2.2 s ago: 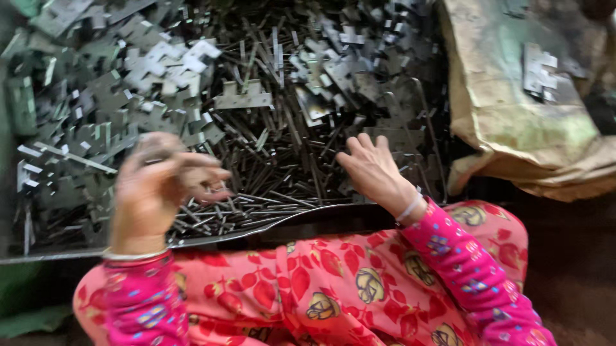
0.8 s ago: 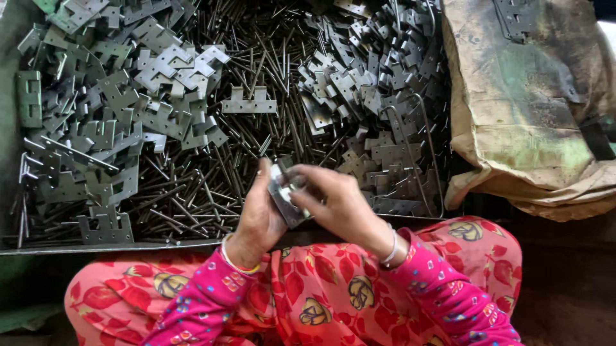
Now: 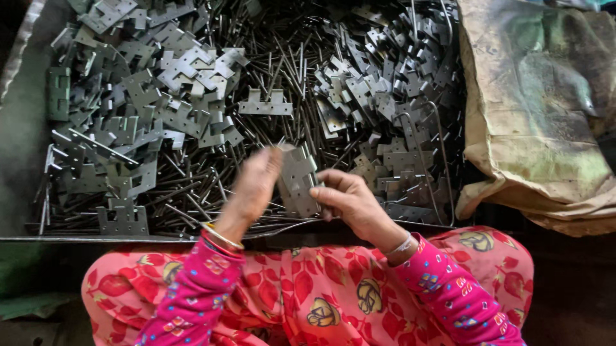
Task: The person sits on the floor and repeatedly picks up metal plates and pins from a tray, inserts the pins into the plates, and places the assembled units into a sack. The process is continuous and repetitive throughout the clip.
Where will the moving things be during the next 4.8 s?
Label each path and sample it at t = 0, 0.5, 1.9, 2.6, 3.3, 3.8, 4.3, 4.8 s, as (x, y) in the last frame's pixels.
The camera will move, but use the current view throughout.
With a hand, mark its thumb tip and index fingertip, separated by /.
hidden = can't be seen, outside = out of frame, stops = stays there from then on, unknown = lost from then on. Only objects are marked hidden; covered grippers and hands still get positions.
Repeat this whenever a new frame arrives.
notched steel hinge plate: (296, 181) (301, 181) hidden (297, 196) stops
notched steel hinge plate: (305, 183) (308, 184) (304, 201) (366, 137) (610, 107) (568, 113) stops
notched steel hinge plate: hidden (205, 126) (295, 166) (356, 128) (606, 105) (564, 112) stops
notched steel hinge plate: hidden hidden hidden hidden (316, 174) (347, 161) (456, 134) hidden
left hand: (278, 152)/(292, 153) (214, 128)/(207, 127) (282, 163)/(307, 166) (231, 126)/(222, 129) (292, 155)/(304, 152) (222, 136)/(192, 111) (211, 141)/(188, 120) (180, 102)/(203, 114)
right hand: (316, 191)/(310, 186) (316, 187)/(316, 178) (302, 199)/(298, 181) (355, 156)/(355, 140) (558, 87)/(588, 85) (353, 160)/(356, 152) (464, 118)/(455, 118) (324, 159)/(328, 150)

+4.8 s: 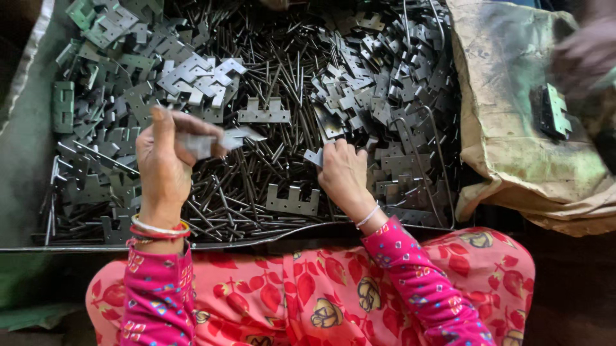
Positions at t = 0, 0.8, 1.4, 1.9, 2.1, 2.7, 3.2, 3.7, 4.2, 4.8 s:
notched steel hinge plate: (207, 144) (242, 145) (264, 148) (294, 157) (301, 152) (307, 156) (515, 86) (543, 103) (543, 103) hidden
notched steel hinge plate: (316, 158) (323, 156) (370, 151) (314, 163) (311, 158) (319, 154) (516, 88) (546, 95) hidden hidden
notched steel hinge plate: (264, 113) (264, 113) (264, 113) (264, 113) (264, 113) (264, 113) (264, 113) (264, 113) (265, 118) (319, 158)
notched steel hinge plate: hidden hidden hidden hidden hidden hidden (138, 129) (149, 120) (235, 161) (244, 161)
left hand: (179, 112)/(202, 123) (231, 125)/(242, 122) (257, 130)/(270, 129) (286, 159)/(296, 147) (290, 159)/(295, 144) (217, 120)/(211, 112) (107, 119)/(123, 130) (133, 114)/(152, 117) (228, 178)/(219, 169) (253, 143)/(264, 143)
right hand: (323, 163)/(327, 154) (319, 162)/(328, 151) (363, 132)/(357, 129) (329, 155)/(316, 147) (314, 167)/(306, 157) (324, 160)/(318, 153) (513, 91)/(519, 80) (422, 99)/(429, 90) (277, 127)/(290, 121) (316, 127)/(317, 112)

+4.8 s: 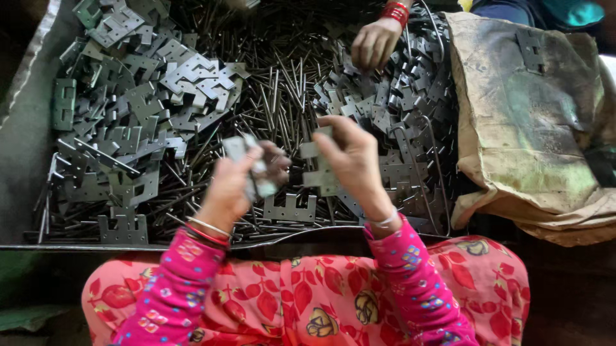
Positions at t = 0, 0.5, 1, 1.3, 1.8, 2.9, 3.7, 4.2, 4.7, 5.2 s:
notched steel hinge plate: (290, 210) (290, 210) (290, 210) (290, 210) (290, 210) (290, 210) (290, 210) (290, 210) (262, 179) (229, 143)
notched steel hinge plate: (321, 165) (286, 182) (305, 170) (335, 154) (545, 105) (530, 111) hidden hidden hidden hidden
notched steel hinge plate: (246, 166) (274, 179) (296, 172) (330, 153) (539, 103) (524, 111) hidden hidden hidden hidden
notched steel hinge plate: hidden hidden hidden (124, 139) (124, 149) (205, 162) (258, 170) (271, 177) (365, 134) (548, 103)
notched steel hinge plate: hidden hidden hidden hidden hidden (326, 134) (334, 145) (280, 182) (372, 134) (557, 103)
thin steel pin: hidden hidden hidden hidden hidden (220, 185) (276, 177) (286, 174) (379, 132) (571, 100)
left hand: (255, 148)/(266, 149) (270, 156)/(291, 156) (135, 161)/(135, 144) (135, 147)/(128, 144) (109, 137)/(125, 131) (215, 177)/(204, 170) (263, 154)/(277, 152) (265, 156)/(285, 151) (305, 210)/(299, 199) (225, 133)/(233, 134)
right hand: (318, 135)/(319, 121) (307, 164)/(307, 152) (309, 178)/(304, 170) (347, 155)/(343, 150) (552, 99)/(583, 102) (308, 149)/(329, 142) (355, 140)/(351, 142) (296, 181)/(298, 166) (377, 139)/(372, 130) (570, 96)/(583, 99)

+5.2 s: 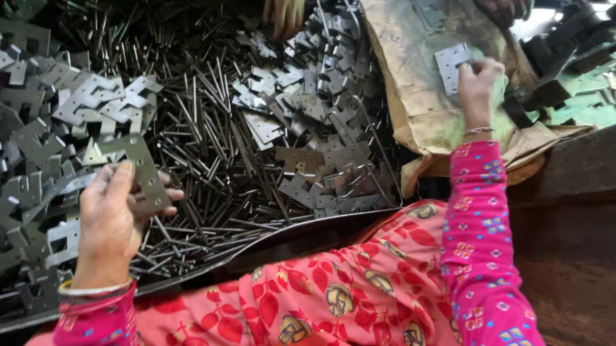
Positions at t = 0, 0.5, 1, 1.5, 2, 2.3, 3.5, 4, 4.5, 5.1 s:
notched steel hinge plate: (140, 173) (215, 198) (77, 181) (206, 178) (206, 174) (130, 159) (231, 191) (385, 72) (424, 78) (474, 85)
notched steel hinge plate: hidden (300, 122) (317, 129) (285, 158) (276, 181) (280, 184) (237, 189) (390, 72) (429, 78) (478, 85)
notched steel hinge plate: hidden hidden hidden hidden hidden hidden hidden (116, 176) (193, 202) (132, 154)
left hand: (133, 163)/(144, 162) (209, 216)/(208, 203) (74, 176)/(82, 158) (194, 179)/(199, 172) (210, 177)/(198, 175) (164, 154)/(162, 155) (172, 176)/(149, 167) (92, 159)/(89, 165) (175, 176)/(170, 167) (158, 172)/(156, 143)
right hand: (466, 60)/(477, 61) (295, 152)/(304, 143) (324, 112)/(321, 118) (287, 147)/(289, 151) (273, 173)/(284, 165) (276, 170)/(284, 167) (254, 196)/(246, 188) (403, 85)/(405, 82) (411, 78)/(423, 70) (298, 199)/(294, 175)

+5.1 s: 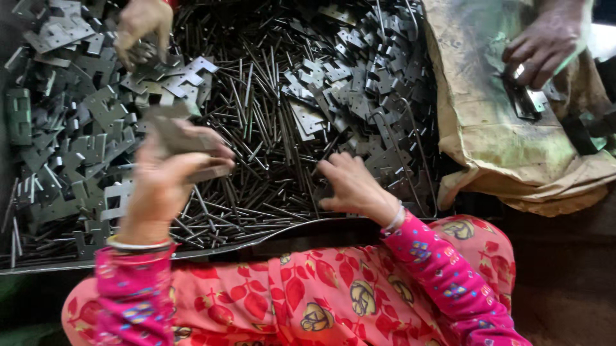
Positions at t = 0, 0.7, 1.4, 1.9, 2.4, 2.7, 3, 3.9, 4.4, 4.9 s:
notched steel hinge plate: (183, 139) (224, 146) (247, 187) (264, 185) (391, 89) (515, 93) (515, 95) (513, 106) hidden hidden
notched steel hinge plate: hidden (317, 166) (255, 193) (274, 181) (399, 87) (524, 90) (523, 93) (519, 107) hidden hidden
notched steel hinge plate: hidden hidden hidden hidden (156, 135) (119, 125) (122, 122) (256, 172) (190, 162) (246, 184)
notched steel hinge plate: hidden hidden hidden hidden hidden hidden hidden (326, 133) (309, 142) (257, 187)
thin steel pin: hidden hidden hidden hidden hidden hidden hidden hidden (210, 174) (263, 178)
left hand: (196, 157)/(197, 130) (231, 151)/(221, 150) (235, 161)/(263, 163) (184, 153)/(163, 149) (156, 145)/(146, 146) (76, 138)/(113, 145) (130, 147)/(133, 131) (242, 174)/(246, 170) (194, 144)/(210, 143) (235, 161)/(263, 159)
right hand: (323, 198)/(322, 173) (317, 168)/(325, 165) (264, 212)/(268, 191) (292, 183)/(284, 179) (407, 111)/(406, 104) (525, 95)/(539, 96) (484, 75)/(502, 64) (345, 148)/(347, 136) (327, 151)/(323, 148) (277, 204)/(277, 183)

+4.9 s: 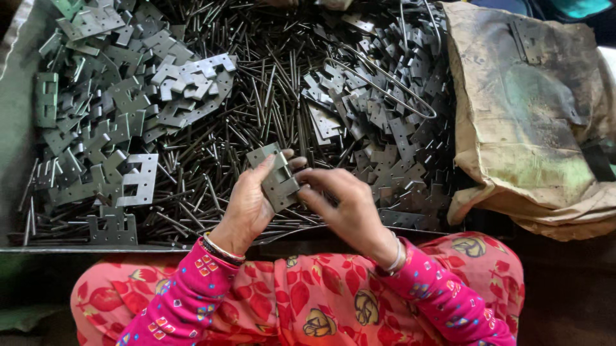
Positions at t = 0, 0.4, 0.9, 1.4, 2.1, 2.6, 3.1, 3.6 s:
notched steel hinge plate: (272, 177) (307, 172) (507, 82) (553, 126) hidden hidden hidden hidden
notched steel hinge plate: (283, 181) (316, 171) (515, 83) (569, 126) hidden hidden hidden hidden
notched steel hinge plate: hidden hidden (148, 152) (208, 160) (174, 147) (243, 163) (192, 151) (233, 165)
thin steel pin: (289, 173) (324, 166) hidden hidden hidden hidden hidden hidden
thin steel pin: hidden hidden hidden hidden hidden hidden (206, 146) (247, 164)
long U-shaped wire loop: (383, 85) (383, 85) (383, 85) (396, 83) (452, 114) (359, 147) hidden hidden
left hand: (264, 154)/(289, 154) (227, 161)/(203, 153) (140, 145)/(135, 139) (180, 127)/(201, 126) (172, 120)/(182, 114) (244, 177)/(229, 166) (195, 133)/(211, 137) (241, 147)/(254, 147)
right hand: (301, 199)/(302, 179) (317, 183)/(310, 174) (504, 99)/(514, 90) (449, 104)/(466, 98) (472, 141)/(467, 131) (380, 191)/(388, 171) (391, 170)/(423, 147) (333, 126)/(340, 128)

